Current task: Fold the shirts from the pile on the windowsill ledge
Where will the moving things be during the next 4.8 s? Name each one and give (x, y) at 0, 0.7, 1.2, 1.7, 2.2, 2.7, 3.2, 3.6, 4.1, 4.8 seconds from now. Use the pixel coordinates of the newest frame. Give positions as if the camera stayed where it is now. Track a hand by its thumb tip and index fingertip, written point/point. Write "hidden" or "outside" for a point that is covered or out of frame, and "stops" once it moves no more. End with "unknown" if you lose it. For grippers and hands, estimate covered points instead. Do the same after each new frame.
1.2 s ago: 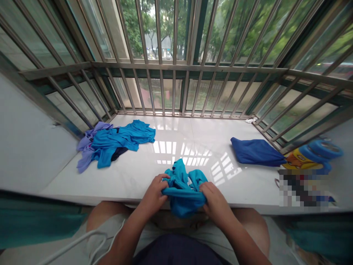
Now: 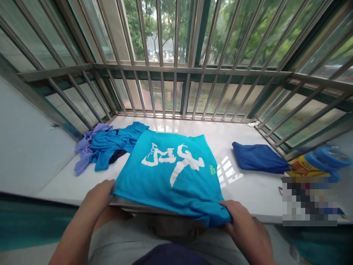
turquoise T-shirt with logos: (170, 173) (162, 185) (173, 198) (201, 194) (177, 178) (178, 182) (186, 183) (181, 185) (180, 187) (178, 187)
left hand: (111, 193)/(114, 191) (175, 202)/(174, 204) (97, 188)/(104, 173) (101, 125)/(103, 128) (170, 166)/(169, 158) (171, 180)/(170, 168) (151, 163)/(151, 157) (123, 170)/(127, 164) (196, 169)/(198, 161) (187, 162)/(191, 157)
right hand: (230, 221)/(219, 206) (200, 219)/(194, 193) (273, 202)/(266, 198) (283, 111)/(290, 104) (190, 173)/(190, 162) (214, 174)/(217, 170) (236, 173)/(242, 174) (234, 177)/(236, 177) (232, 173)/(235, 176) (208, 216)/(205, 210)

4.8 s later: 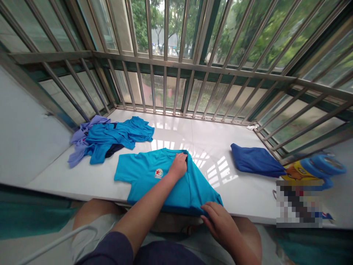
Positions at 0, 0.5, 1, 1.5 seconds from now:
left hand: (184, 160)/(189, 156) (189, 163)/(189, 157) (190, 164)/(189, 155) (192, 165)/(189, 154)
right hand: (203, 216)/(200, 210) (217, 182)/(217, 185) (193, 214)/(195, 216) (192, 185)/(194, 172)

